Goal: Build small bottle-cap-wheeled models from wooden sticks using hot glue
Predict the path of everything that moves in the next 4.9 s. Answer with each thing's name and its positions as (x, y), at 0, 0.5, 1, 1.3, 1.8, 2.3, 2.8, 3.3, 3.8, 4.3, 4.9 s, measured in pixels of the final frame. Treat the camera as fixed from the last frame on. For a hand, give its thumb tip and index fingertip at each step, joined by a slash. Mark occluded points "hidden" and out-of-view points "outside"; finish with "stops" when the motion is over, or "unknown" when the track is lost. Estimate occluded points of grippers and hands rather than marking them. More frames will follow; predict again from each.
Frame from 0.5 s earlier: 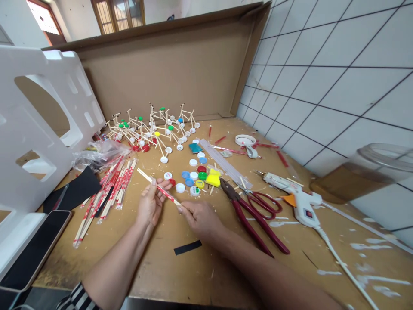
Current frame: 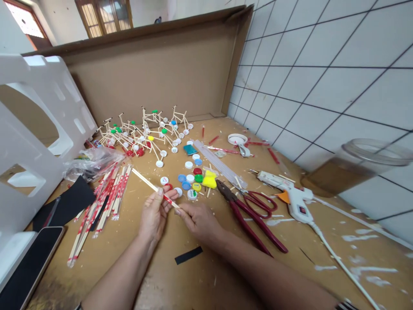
pair of wooden chopsticks: (156, 189) (153, 192) (135, 198) (123, 202) (136, 204) (83, 189) (143, 186) (160, 192) (164, 194) (169, 192) (163, 193)
red-printed clear chopstick wrapper: (169, 200) (165, 201) (177, 192) (190, 168) (151, 194) (84, 171) (71, 208) stops
left hand: (164, 187)/(167, 188) (142, 179)/(144, 180) unknown
right hand: (175, 207)/(182, 221) (175, 213)/(180, 223) (193, 185)/(187, 187) (204, 177)/(201, 174) (171, 209)/(163, 207) (175, 208)/(168, 210) (172, 208)/(167, 210) (164, 213)/(162, 207) (162, 210)/(166, 218) (166, 209)/(169, 219) (168, 214)/(172, 222)

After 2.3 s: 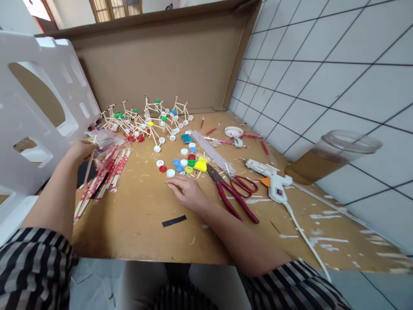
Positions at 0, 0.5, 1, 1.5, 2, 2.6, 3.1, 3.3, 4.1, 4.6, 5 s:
pair of wooden chopsticks: (90, 161) (142, 159) (156, 167) (160, 169) (165, 168) (160, 168) (159, 167) (162, 166) (151, 162) (150, 181) (151, 186)
red-printed clear chopstick wrapper: (90, 148) (79, 178) stops
left hand: (100, 148)/(99, 147) (146, 144)/(144, 148) (163, 157)/(161, 157) (167, 164)/(165, 163) (171, 174)/(169, 171) (168, 169)/(166, 166) (165, 166)/(162, 162) (170, 172)/(166, 166) (163, 165)/(156, 164) (172, 181)/(176, 181) (168, 181)/(170, 187)
right hand: (169, 183)/(163, 185) (167, 182)/(162, 184) (159, 186)/(158, 182) (158, 185)/(161, 191) (161, 184)/(163, 192) (163, 189)/(165, 194) (161, 188)/(163, 194) (160, 188)/(162, 192) (166, 173)/(168, 180) (176, 178)/(174, 186) (178, 174)/(175, 176)

